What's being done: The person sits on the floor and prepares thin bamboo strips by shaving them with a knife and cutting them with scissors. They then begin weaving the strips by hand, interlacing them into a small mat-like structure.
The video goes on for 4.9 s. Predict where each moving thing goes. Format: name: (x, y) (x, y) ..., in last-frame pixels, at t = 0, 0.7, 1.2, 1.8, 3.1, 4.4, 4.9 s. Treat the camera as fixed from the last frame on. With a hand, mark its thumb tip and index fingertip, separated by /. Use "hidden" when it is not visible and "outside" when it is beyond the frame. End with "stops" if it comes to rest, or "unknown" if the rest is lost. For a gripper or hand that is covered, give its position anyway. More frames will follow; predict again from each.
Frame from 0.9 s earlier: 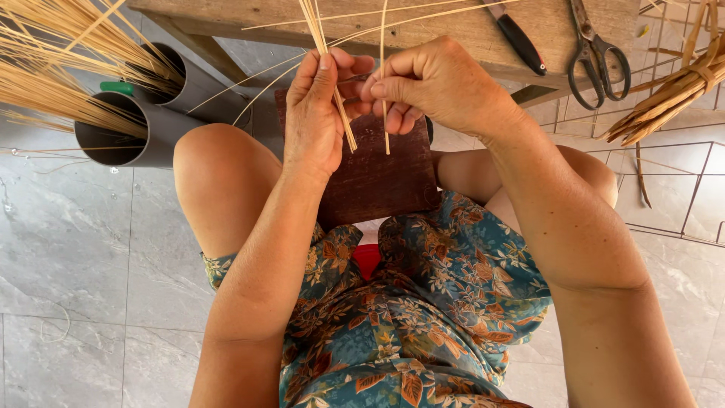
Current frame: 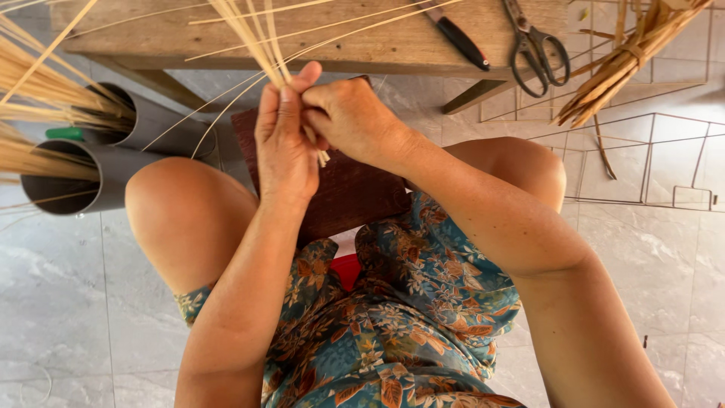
bundle of thin bamboo strips: (272, 70) (116, 72) (112, 70) (182, 49) (294, 88) (63, 55) (82, 60)
single thin bamboo strip: hidden hidden hidden (417, 71) (324, 90) hidden hidden
left hand: (281, 84)/(299, 79) (123, 85)/(142, 63) (122, 82)/(144, 66) (198, 66)/(215, 64) (296, 93)/(317, 98) (142, 112)/(162, 111) (143, 114)/(162, 116)
right hand: (303, 108)/(306, 119) (411, 25)/(404, 20) unknown

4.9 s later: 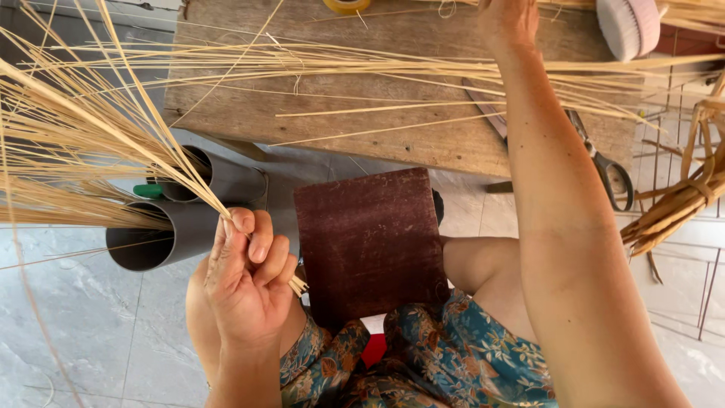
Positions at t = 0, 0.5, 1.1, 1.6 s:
bundle of thin bamboo strips: (193, 181) (204, 178) (223, 178) (267, 174)
left hand: (231, 225)/(246, 230) (237, 222)/(250, 221) (248, 221)/(265, 225) (284, 200)/(299, 205)

